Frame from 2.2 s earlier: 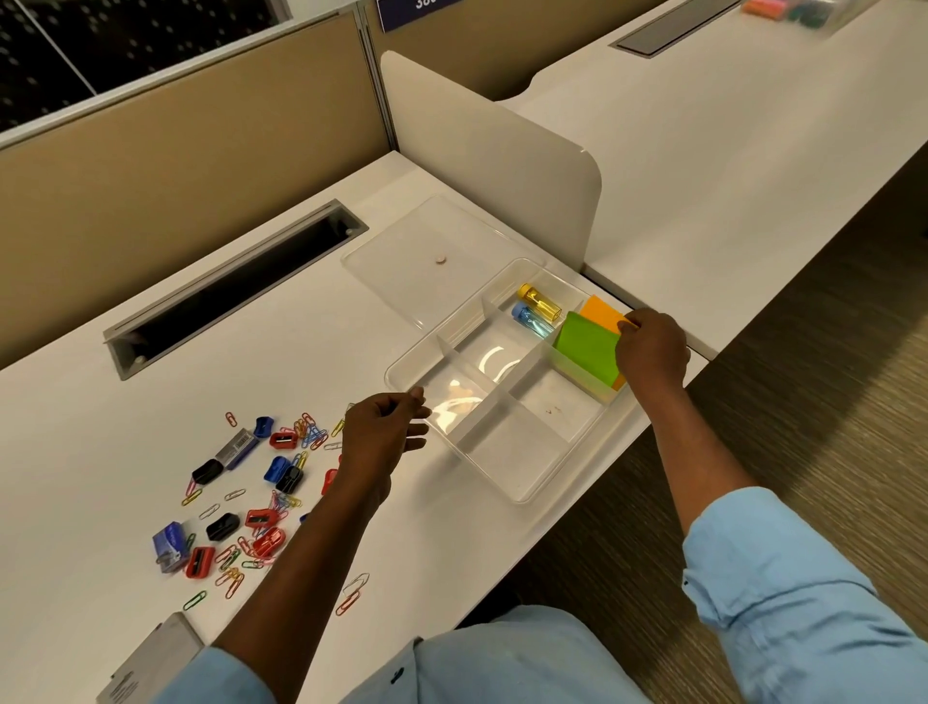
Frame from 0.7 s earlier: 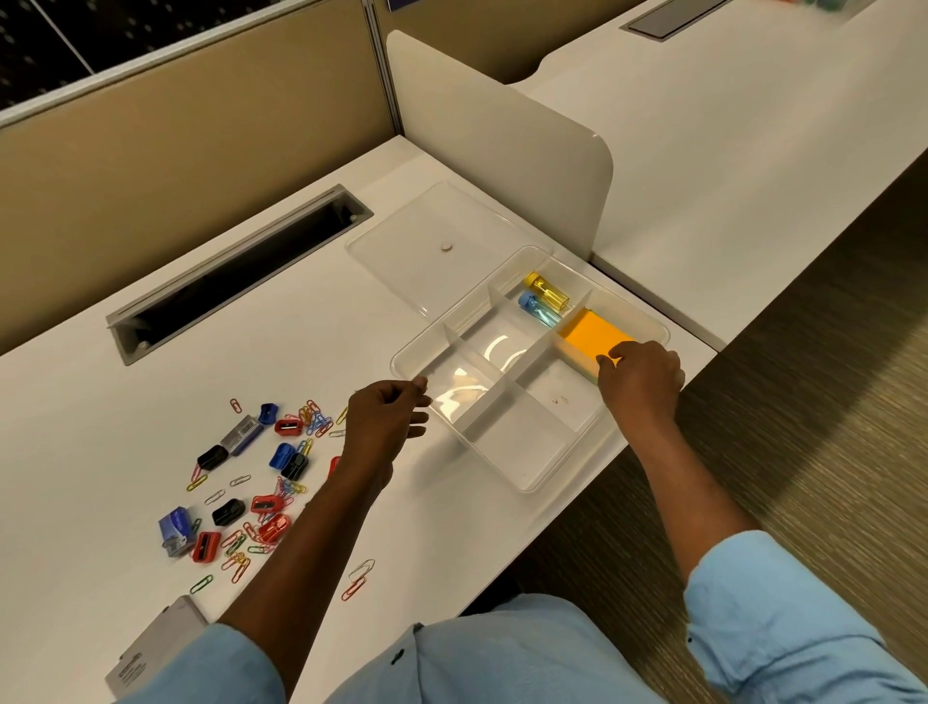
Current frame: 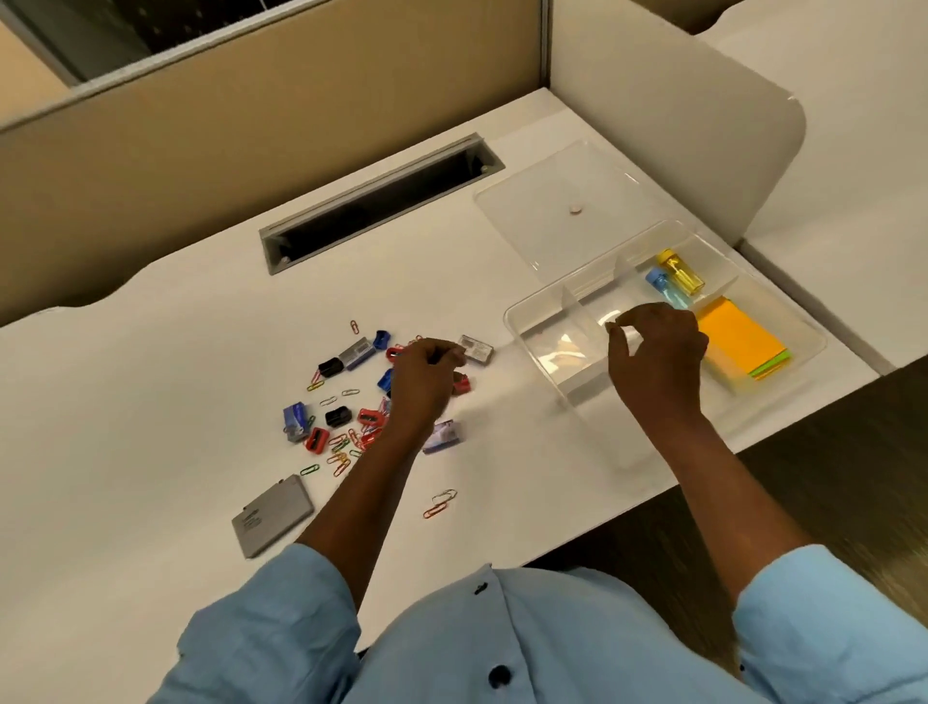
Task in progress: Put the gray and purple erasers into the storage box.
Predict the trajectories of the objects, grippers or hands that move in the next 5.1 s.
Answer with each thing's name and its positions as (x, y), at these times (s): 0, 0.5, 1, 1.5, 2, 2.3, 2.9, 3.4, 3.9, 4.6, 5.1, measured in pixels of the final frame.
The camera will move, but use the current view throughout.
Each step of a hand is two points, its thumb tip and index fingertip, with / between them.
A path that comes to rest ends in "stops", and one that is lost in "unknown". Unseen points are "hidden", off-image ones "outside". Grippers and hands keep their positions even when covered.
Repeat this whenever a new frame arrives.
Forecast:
flat gray and purple case: (273, 515) (273, 515) (286, 502) (281, 505) (288, 430) (344, 363) (549, 293) (616, 291) (623, 286) (618, 315) (608, 320)
left hand: (447, 352)/(455, 351) (352, 435)/(343, 416) (295, 520)/(268, 478) (282, 533)/(257, 502) (294, 434)/(289, 421) (348, 379)/(358, 362) (483, 334)/(491, 335) (474, 345)/(481, 349) (476, 351)/(481, 358) (467, 348)/(469, 354) (465, 349)/(468, 357)
right hand: (607, 327)/(614, 323) (434, 437)/(446, 393) (419, 455)/(435, 396) (379, 457)/(391, 402) (313, 466)/(333, 424) (358, 396)/(361, 367) (546, 333)/(575, 295) (612, 320)/(652, 286) (624, 263)/(633, 262) (613, 297)/(611, 289) (593, 311)/(599, 305)

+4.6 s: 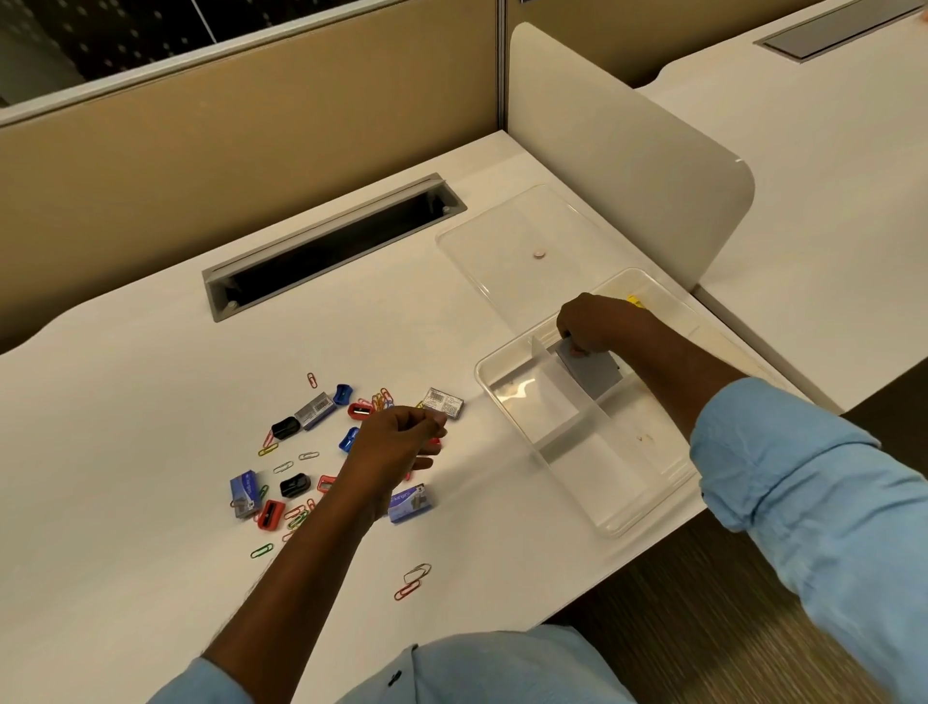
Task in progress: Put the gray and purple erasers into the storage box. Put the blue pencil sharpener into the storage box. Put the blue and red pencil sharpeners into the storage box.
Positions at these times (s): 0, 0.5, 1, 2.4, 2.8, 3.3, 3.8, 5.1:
eraser in a blue sleeve: (444, 402) (444, 402) (444, 402) (462, 409) (474, 433) (501, 432) (548, 413) (627, 400)
eraser in a blue sleeve: (410, 504) (410, 504) (410, 504) (414, 432) (451, 429) (490, 433) (540, 414) (620, 404)
left hand: (438, 414)/(440, 417) (436, 414)/(438, 420) (372, 430)/(370, 422) (429, 430)/(414, 426) (463, 433)/(454, 421) (510, 441)/(499, 422) (559, 429)/(542, 409) (481, 430)/(466, 427)
right hand: (581, 347)/(578, 338) (561, 359)/(566, 352) (462, 367)/(467, 335) (445, 437)/(456, 389) (456, 465)/(459, 410) (489, 454)/(492, 403) (529, 439)/(548, 387) (618, 416)/(647, 394)

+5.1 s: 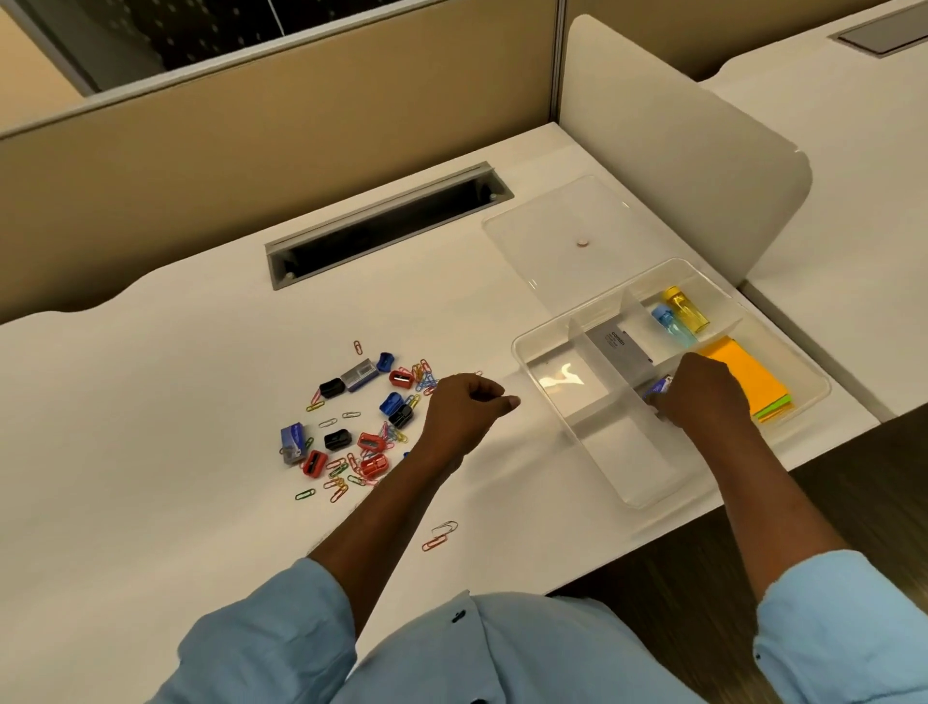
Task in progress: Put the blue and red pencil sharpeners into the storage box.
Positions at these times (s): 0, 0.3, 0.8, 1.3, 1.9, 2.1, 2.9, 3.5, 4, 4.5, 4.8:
eraser in a blue sleeve: (358, 375) (358, 375) (351, 378) (354, 376) (436, 373) (476, 373) (655, 391) (693, 406) (675, 417) (689, 425) (698, 430)
eraser in a blue sleeve: (294, 443) (294, 443) (295, 432) (288, 423) (412, 370) (460, 370) (648, 387) (688, 408) (670, 418) (681, 421) (688, 423)
left hand: (516, 397)/(501, 394) (406, 393)/(404, 400) (315, 431)/(282, 422) (310, 418)/(288, 418) (434, 369)/(411, 354) (479, 374)/(461, 357) (669, 400)/(668, 387) (660, 378)/(648, 376) (583, 383)/(575, 386) (459, 413)/(443, 402) (422, 468)/(411, 426)
right hand: (652, 400)/(683, 381) (523, 355)/(543, 332) (367, 391)/(359, 374) (366, 379)/(352, 358) (448, 371)/(441, 348) (491, 375)/(489, 348) (623, 414)/(652, 370) (687, 419)/(720, 394) (683, 422)/(704, 394) (629, 387)/(654, 361) (461, 434)/(457, 399)

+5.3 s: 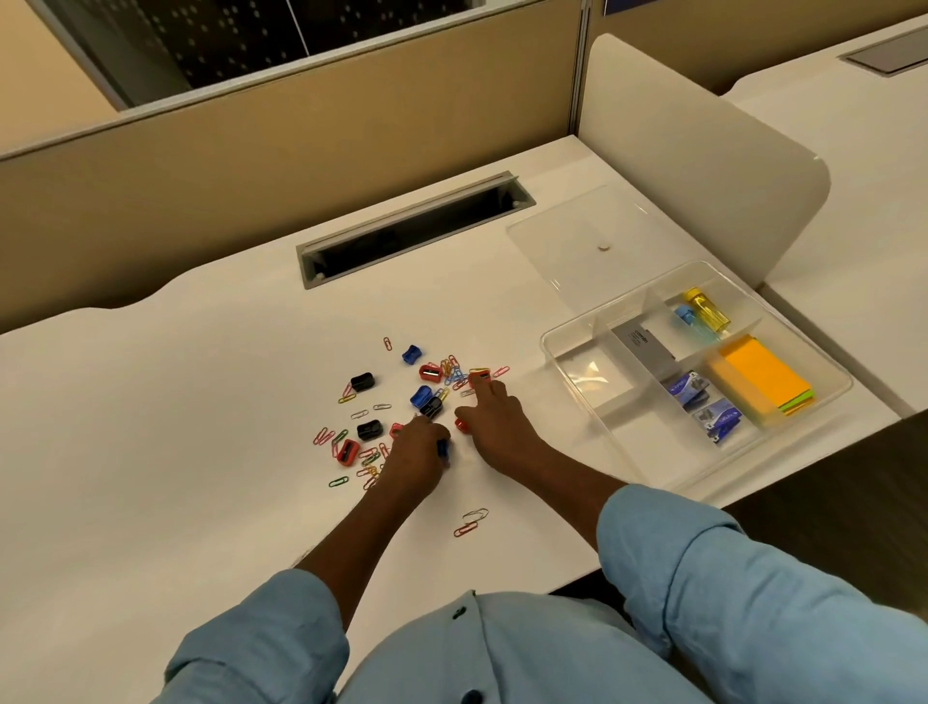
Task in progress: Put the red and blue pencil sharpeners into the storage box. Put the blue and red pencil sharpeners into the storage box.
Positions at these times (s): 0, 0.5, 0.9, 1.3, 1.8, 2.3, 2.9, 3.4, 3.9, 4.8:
blue pencil sharpener: (442, 449) (511, 383) (583, 368) (578, 368) (573, 368) stops
red pencil sharpener: (463, 424) (552, 380) (595, 366) (591, 377) (608, 381) stops
red pencil sharpener: (431, 373) (431, 373) (431, 373) (431, 373) hidden hidden (557, 344) (565, 350) stops
red pencil sharpener: (478, 376) (478, 376) (478, 376) (478, 376) (478, 376) (476, 382) (591, 345) (599, 355) (607, 366) (607, 366)
blue pencil sharpener: (422, 396) (422, 396) (422, 396) (422, 396) (422, 396) (422, 396) (422, 396) (422, 396) (461, 375) (534, 335)
left hand: (446, 456)/(448, 432) (525, 390)/(517, 373) (590, 372)/(584, 353) (592, 378)/(581, 355) (476, 375)/(466, 368) (432, 390)/(442, 376) (557, 337)/(558, 336) (570, 349)/(567, 335) (419, 384)/(426, 367) (543, 339)/(544, 324)
right hand: (471, 425)/(462, 404) (551, 381)/(549, 358) (593, 381)/(598, 348) (588, 376)/(591, 359) (516, 356)/(513, 342) (485, 387)/(480, 368) (585, 357)/(593, 336) (585, 362)/(598, 338) (443, 395)/(448, 381) (566, 361)/(570, 332)

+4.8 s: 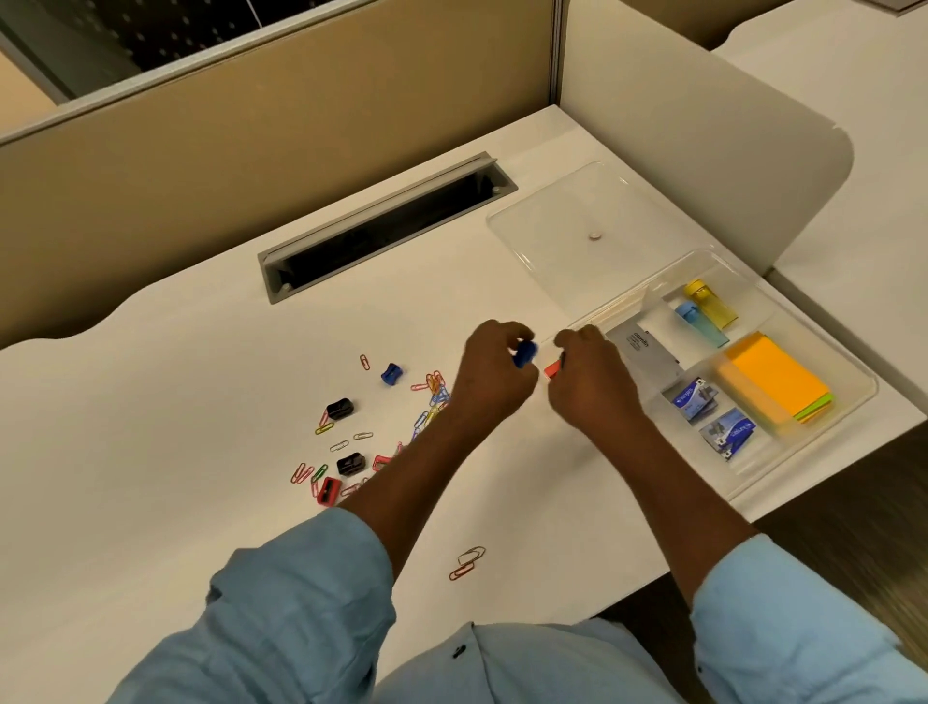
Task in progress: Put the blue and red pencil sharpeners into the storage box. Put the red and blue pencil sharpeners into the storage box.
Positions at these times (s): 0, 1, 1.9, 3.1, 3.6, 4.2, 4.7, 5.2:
blue pencil sharpener: (523, 353) hidden (583, 385) stops
black pencil sharpener: (351, 464) (351, 464) (362, 439) (565, 382) hidden hidden hidden hidden
red pencil sharpener: (395, 493) (395, 493) (395, 493) (395, 493) (395, 493) hidden hidden (558, 373)
red pencil sharpener: (329, 491) (329, 491) (329, 491) (329, 491) (329, 491) (335, 480) (374, 435) (532, 374)
left hand: (534, 361)/(534, 341) (477, 385)/(475, 373) (363, 446)/(360, 425) (574, 391)/(570, 361) (417, 429)/(423, 418) (329, 489)/(335, 462) (380, 446)/(373, 422) (540, 392)/(536, 368)
right hand: (560, 379)/(563, 345) (507, 385)/(516, 361) (381, 473)/(384, 435) (579, 402)/(598, 374) (450, 450)/(452, 420) (391, 503)/(375, 472) (430, 464)/(421, 418) (556, 401)/(565, 363)

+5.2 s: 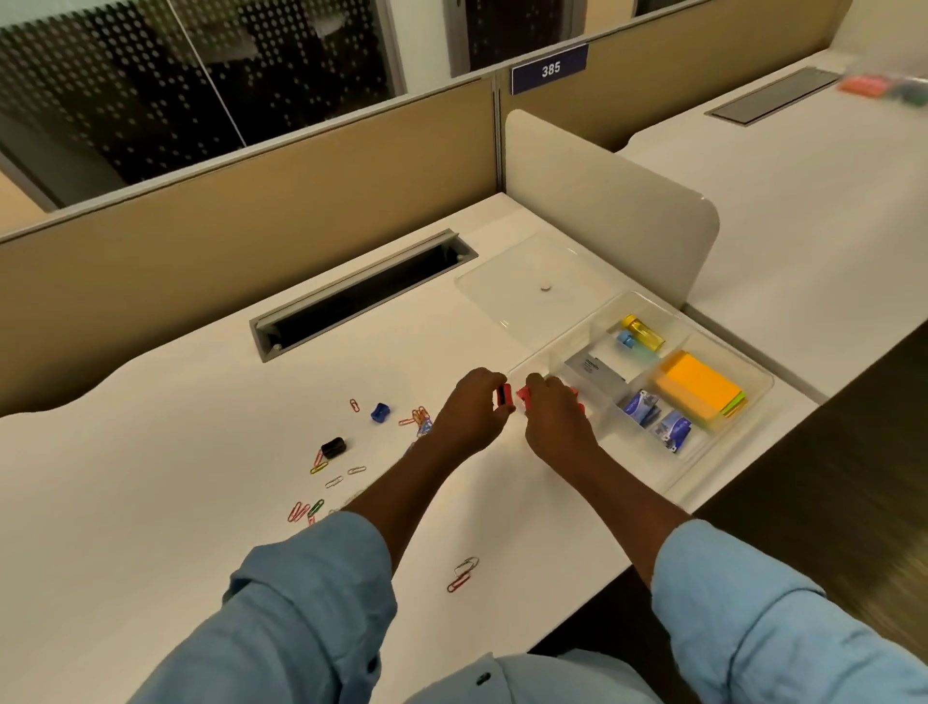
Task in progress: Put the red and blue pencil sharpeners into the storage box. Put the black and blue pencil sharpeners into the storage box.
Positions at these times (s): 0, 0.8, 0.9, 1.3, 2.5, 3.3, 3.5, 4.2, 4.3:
red pencil sharpener: (526, 395) (539, 387) (542, 387) (555, 388) stops
red pencil sharpener: (505, 395) (527, 394) (530, 393) (539, 393) stops
black pencil sharpener: (334, 447) (334, 447) (334, 447) (334, 447) hidden (533, 381) (546, 387) (540, 403) (539, 406)
blue pencil sharpener: (380, 412) (380, 412) (380, 412) (380, 412) hidden hidden (553, 404) hidden hidden
left hand: (513, 405)/(507, 387) (525, 383)/(520, 356) (506, 380)/(498, 361) (380, 422)/(383, 419) (360, 411)/(365, 402) (530, 385)/(534, 375) (541, 393)/(544, 390) (487, 416)/(481, 404) (459, 432)/(451, 420)
right hand: (527, 418)/(531, 385) (536, 396)/(543, 367) (525, 389)/(530, 366) (447, 413)/(443, 393) (398, 425)/(387, 402) (539, 410)/(551, 379) (545, 412)/(557, 382) (500, 410)/(500, 392) (471, 436)/(473, 418)

